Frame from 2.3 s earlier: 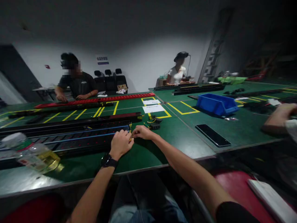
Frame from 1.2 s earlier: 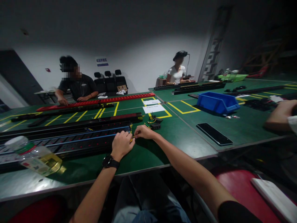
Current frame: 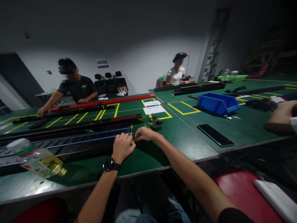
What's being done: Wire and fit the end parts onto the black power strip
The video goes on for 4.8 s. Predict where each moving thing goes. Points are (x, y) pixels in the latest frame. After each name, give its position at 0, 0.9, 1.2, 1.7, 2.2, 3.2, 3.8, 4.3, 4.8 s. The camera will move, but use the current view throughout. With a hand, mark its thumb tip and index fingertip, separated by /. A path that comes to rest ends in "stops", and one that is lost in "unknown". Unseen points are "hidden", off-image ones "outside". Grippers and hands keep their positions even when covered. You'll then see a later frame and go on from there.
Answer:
left hand: (132, 141)/(131, 142) (129, 135)/(130, 133) (130, 135)/(130, 136) (130, 135)/(130, 137) (130, 136)/(130, 138) (133, 141)/(132, 139) (133, 141)/(134, 139) (133, 141)/(131, 141) (133, 140)/(132, 141)

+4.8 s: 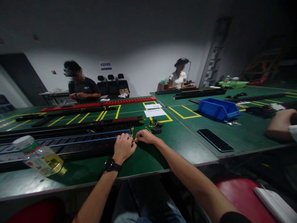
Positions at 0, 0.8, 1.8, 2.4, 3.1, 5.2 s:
right hand: (136, 140)/(135, 140) (137, 140)/(135, 140) (137, 140)/(135, 140) (137, 141)/(135, 141) (159, 117)/(158, 117) (168, 118)/(171, 115)

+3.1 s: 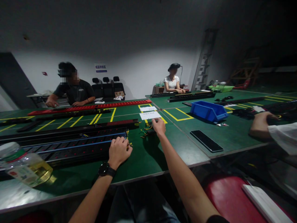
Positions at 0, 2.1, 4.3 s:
small black connector with metal terminals: hidden (152, 131) (135, 134)
right hand: (154, 120)/(153, 120) (163, 121)/(166, 117) (136, 135)/(142, 135)

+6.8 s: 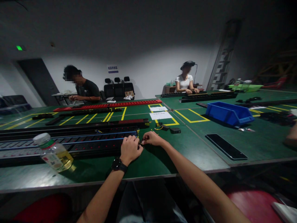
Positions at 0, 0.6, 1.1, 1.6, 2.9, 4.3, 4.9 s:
left hand: (139, 145)/(138, 144) (139, 145)/(138, 144) (139, 145)/(138, 144) (139, 144)/(138, 144) (137, 138)/(137, 144) (132, 137)/(132, 145) (133, 138)/(132, 146)
right hand: (142, 144)/(143, 141) (142, 143)/(143, 142) (141, 144)/(141, 141) (141, 144)/(143, 142) (149, 133)/(151, 134) (156, 131)/(152, 127) (156, 129)/(155, 128)

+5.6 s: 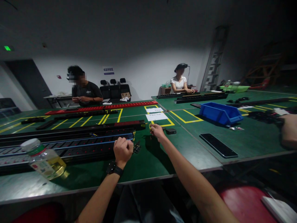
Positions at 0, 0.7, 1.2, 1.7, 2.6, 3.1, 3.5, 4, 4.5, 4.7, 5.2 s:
short yellow-green ground wire: (151, 129) (151, 131) (153, 129) (151, 131) (149, 129) (145, 128) (143, 127) (142, 133) stops
left hand: (129, 140)/(129, 149) (129, 140)/(129, 149) (129, 140)/(129, 149) (129, 140)/(129, 149) (129, 140)/(130, 149) (129, 140)/(130, 148) (130, 140)/(131, 147) (136, 141)/(137, 138) (137, 140)/(137, 141) stops
right hand: (151, 128)/(149, 126) (150, 127)/(152, 127) (151, 127)/(153, 125) (149, 128)/(150, 127) (147, 129)/(148, 127) (143, 130)/(145, 128) (141, 132)/(142, 128) (137, 138)/(138, 135) (136, 139)/(137, 138) stops

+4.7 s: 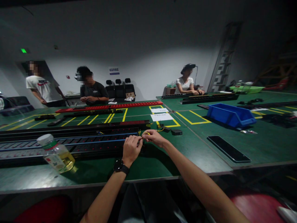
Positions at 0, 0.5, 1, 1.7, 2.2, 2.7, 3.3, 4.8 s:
left hand: (141, 140)/(142, 140) (141, 141)/(142, 141) (139, 139)/(140, 140) (140, 139)/(140, 140) (140, 139)/(141, 140) (137, 137)/(139, 137) (135, 134)/(137, 134) (136, 135)/(138, 135)
right hand: (142, 137)/(143, 137) (142, 137)/(143, 137) (141, 137)/(142, 138) (142, 139)/(140, 139) (143, 135)/(142, 135) (148, 127)/(148, 130) (145, 128)/(146, 133) (144, 130)/(145, 135)

